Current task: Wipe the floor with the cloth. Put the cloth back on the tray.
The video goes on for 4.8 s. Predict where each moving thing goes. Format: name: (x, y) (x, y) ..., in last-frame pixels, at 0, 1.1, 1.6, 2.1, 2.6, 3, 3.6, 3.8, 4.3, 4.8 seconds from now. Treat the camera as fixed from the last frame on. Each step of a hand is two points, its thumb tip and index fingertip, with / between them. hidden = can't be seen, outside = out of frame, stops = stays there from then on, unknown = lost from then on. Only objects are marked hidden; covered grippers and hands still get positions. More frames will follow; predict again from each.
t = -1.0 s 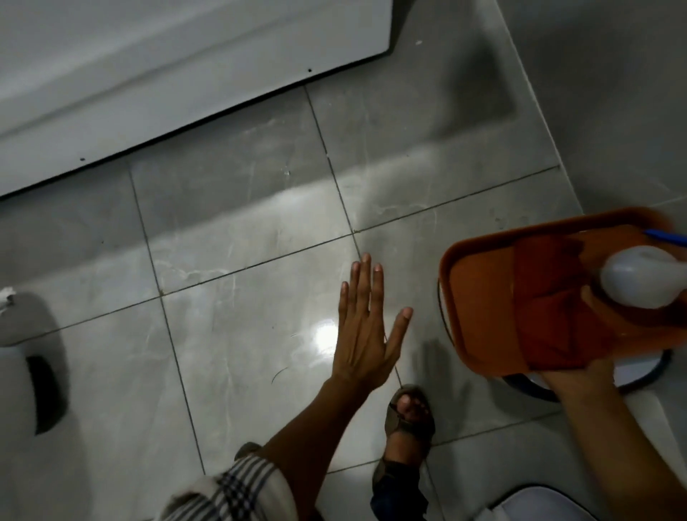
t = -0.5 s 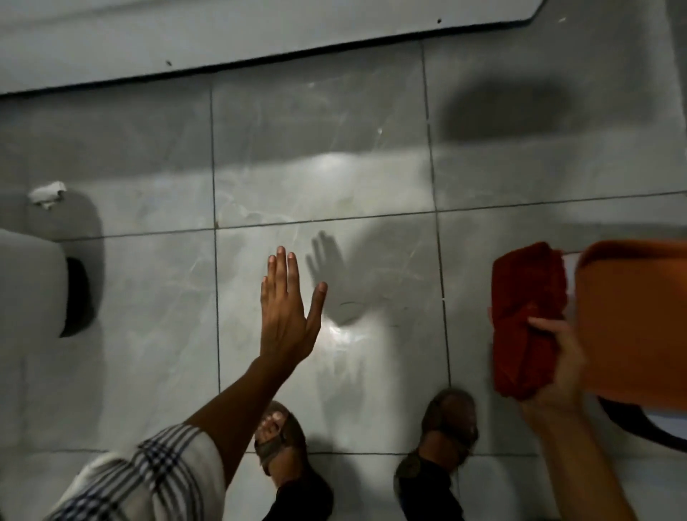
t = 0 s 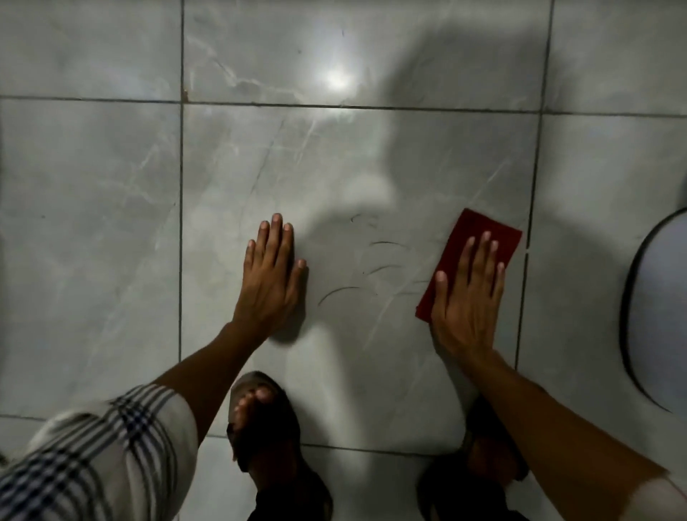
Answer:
red folded cloth: (469, 269) (371, 325) (372, 232) (407, 257) (384, 259) (434, 268) (442, 278) (429, 226) (434, 323) (686, 235)
left hand: (299, 260)/(284, 224) (291, 263)/(282, 227) (298, 262)/(281, 227) (299, 263)/(282, 228) (306, 260)/(282, 227) (300, 262)/(281, 227) (299, 263)/(282, 228) (299, 264)/(282, 229) (300, 280)/(280, 242) (399, 238)/(355, 162)
right hand: (445, 273)/(478, 243) (348, 340)/(369, 301) (346, 248)/(369, 211) (418, 285)/(402, 240) (372, 281)/(385, 241) (411, 271)/(435, 239) (419, 278)/(443, 245) (398, 226)/(433, 198) (436, 334)/(431, 299) outside/(646, 200)

